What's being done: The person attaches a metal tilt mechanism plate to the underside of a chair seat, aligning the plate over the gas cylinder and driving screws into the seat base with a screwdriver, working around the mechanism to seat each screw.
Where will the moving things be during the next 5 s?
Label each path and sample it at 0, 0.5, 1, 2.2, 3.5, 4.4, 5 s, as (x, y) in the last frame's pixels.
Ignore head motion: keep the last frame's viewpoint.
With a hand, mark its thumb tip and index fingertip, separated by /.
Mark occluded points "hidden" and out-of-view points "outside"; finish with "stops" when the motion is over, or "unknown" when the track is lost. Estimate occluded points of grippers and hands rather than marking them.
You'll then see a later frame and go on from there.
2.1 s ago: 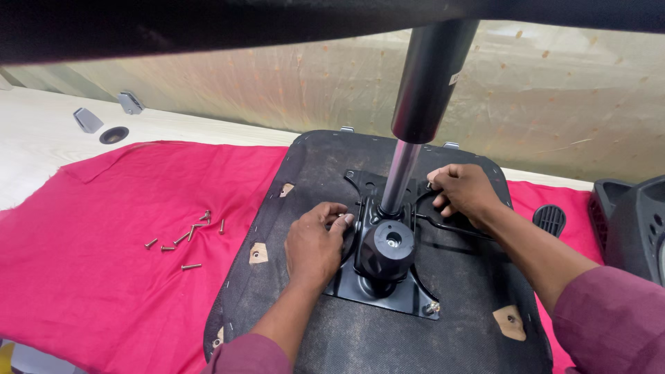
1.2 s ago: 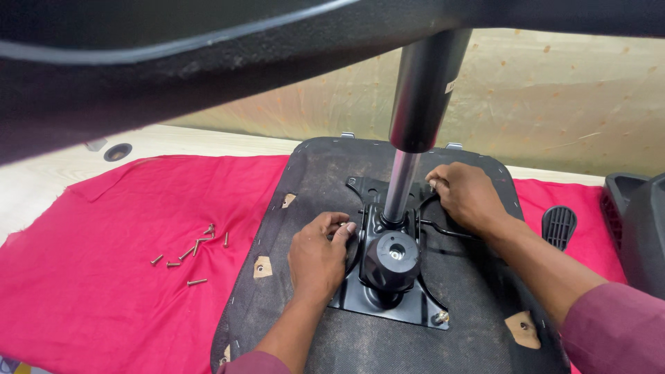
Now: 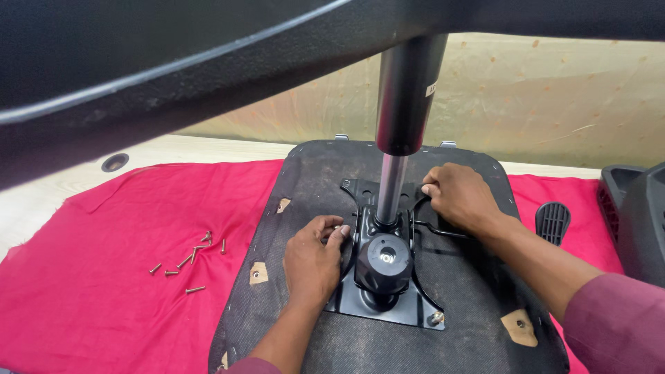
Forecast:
silver mounting screw: (339, 229) (339, 230) (338, 229) (337, 227) (342, 183) (341, 179) (342, 178)
left hand: (343, 229)/(338, 222) (344, 229)/(339, 222) (343, 229)/(338, 222) (342, 229)/(334, 225) (340, 177)/(334, 177) (341, 174)/(335, 175) (340, 170)/(332, 175)
right hand: (426, 187)/(427, 186) (420, 182)/(438, 187) (420, 183)/(439, 188) (420, 186)/(428, 186) (419, 192)/(430, 189) (419, 188)/(430, 190) (417, 193)/(432, 214)

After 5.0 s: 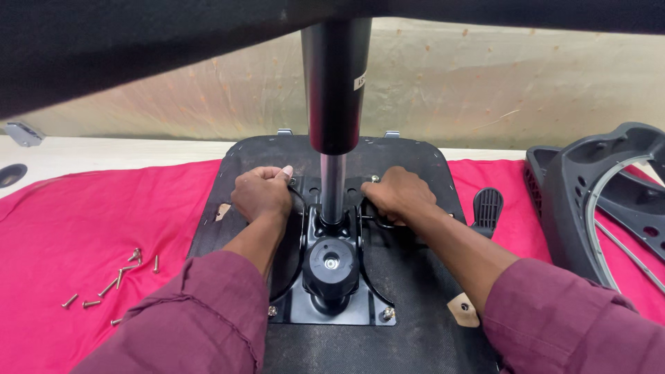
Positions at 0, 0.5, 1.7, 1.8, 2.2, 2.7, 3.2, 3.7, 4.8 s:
left hand: (288, 169)/(280, 175) (290, 167)/(281, 167) (297, 175)/(289, 175) (295, 178)/(291, 177) (295, 179)/(285, 171) (297, 175)/(293, 174) (281, 178)/(282, 161) (301, 175)/(286, 180) (299, 179)/(282, 184)

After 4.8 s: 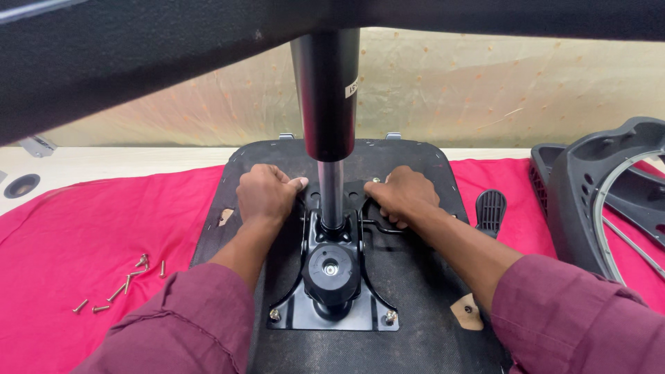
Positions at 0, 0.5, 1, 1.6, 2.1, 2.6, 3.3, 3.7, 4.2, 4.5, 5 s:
silver mounting screw: (303, 184) (301, 183) (300, 186) (302, 184) (304, 182) (303, 187) (290, 186) stops
silver mounting screw: (274, 315) (274, 315) (274, 315) (274, 315) (274, 315) (274, 315) (274, 315) (274, 315) (295, 303) (285, 303) (287, 312)
left hand: (301, 184)/(285, 189) (297, 184)/(284, 189) (299, 184)/(288, 184) (303, 173)/(302, 159) (298, 185)/(284, 185) (302, 186)/(283, 191) (274, 210)/(266, 196) (263, 260)/(260, 247) (296, 304)/(274, 309) (279, 311)/(274, 303) (284, 316)/(274, 313)
right hand: (372, 188)/(387, 211) (373, 189)/(387, 211) (373, 186)/(387, 211) (374, 185)/(388, 212) (376, 185)/(389, 210) (375, 186)/(388, 210) (375, 180)/(374, 178) (369, 171)/(384, 171) (381, 159)/(398, 181) (386, 262)/(393, 252) (386, 317)/(399, 302)

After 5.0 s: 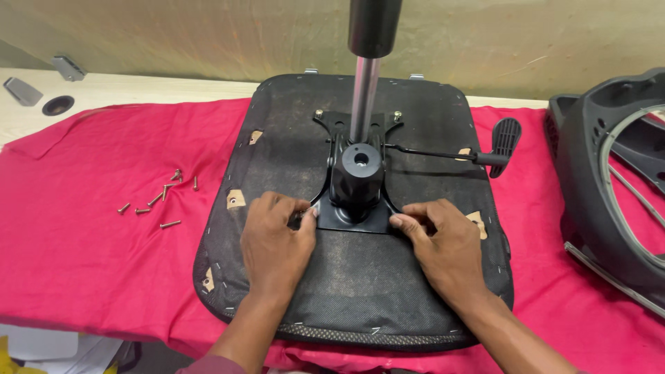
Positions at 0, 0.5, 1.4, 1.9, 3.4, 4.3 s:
black-handled screwdriver: hidden hidden (493, 210) (491, 213) (437, 176) (441, 170)
left hand: (313, 211)/(305, 207) (415, 238)/(414, 214) (420, 231)/(407, 198) (410, 237)/(406, 200) (412, 223)/(408, 210) (415, 223)/(409, 212)
right hand: (397, 223)/(408, 214) (474, 203)/(507, 217) (476, 229)/(501, 217) (475, 210)/(519, 186) (453, 129)/(464, 99) (437, 136)/(465, 95)

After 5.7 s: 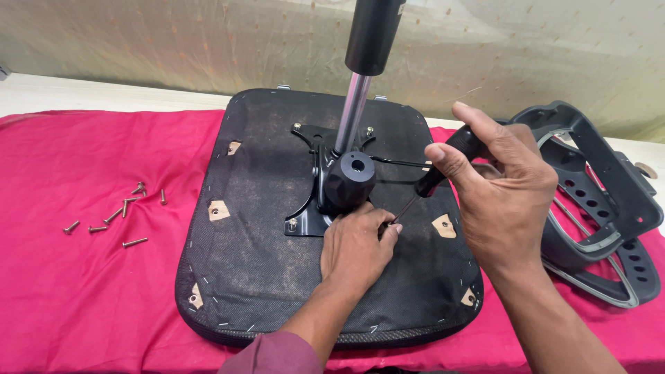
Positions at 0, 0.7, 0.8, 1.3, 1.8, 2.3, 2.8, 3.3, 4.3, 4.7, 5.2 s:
right hand: (431, 150)/(458, 105) (458, 137)/(460, 101) (454, 131)/(458, 97) (460, 129)/(458, 98) (472, 139)/(463, 99) (474, 127)/(477, 96) (464, 139)/(459, 106) (456, 133)/(460, 94) (455, 138)/(464, 98) (456, 138)/(469, 104) (463, 125)/(461, 95)

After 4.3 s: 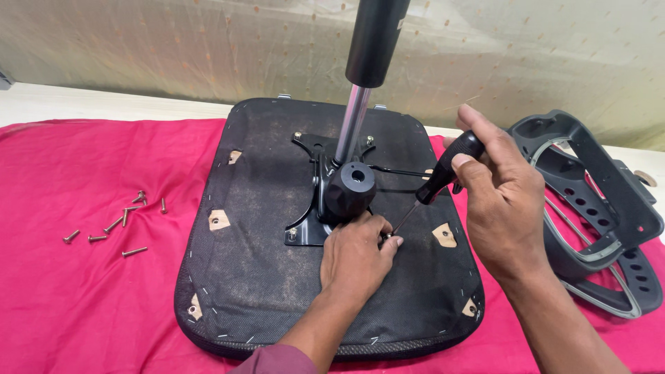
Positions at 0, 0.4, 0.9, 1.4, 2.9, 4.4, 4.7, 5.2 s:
black-handled screwdriver: (435, 183) (440, 188) (435, 181) (435, 179) (441, 182) (444, 193) (442, 179) (435, 185)
silver mounting screw: (387, 236) (390, 237) (390, 237) (390, 237) (389, 238) (407, 247) (409, 245) (406, 239)
left hand: (399, 241)/(386, 233) (399, 243)/(388, 231) (400, 240)/(388, 233) (396, 243)/(388, 234) (394, 243)/(388, 233) (296, 234)/(295, 226) (287, 220)/(278, 227) (301, 232)/(289, 225)
right hand: (453, 151)/(461, 111) (454, 151)/(466, 117) (461, 138)/(458, 108) (452, 147)/(453, 112) (467, 144)/(463, 108) (439, 166)/(452, 135) (452, 138)/(444, 108) (448, 160)/(448, 119)

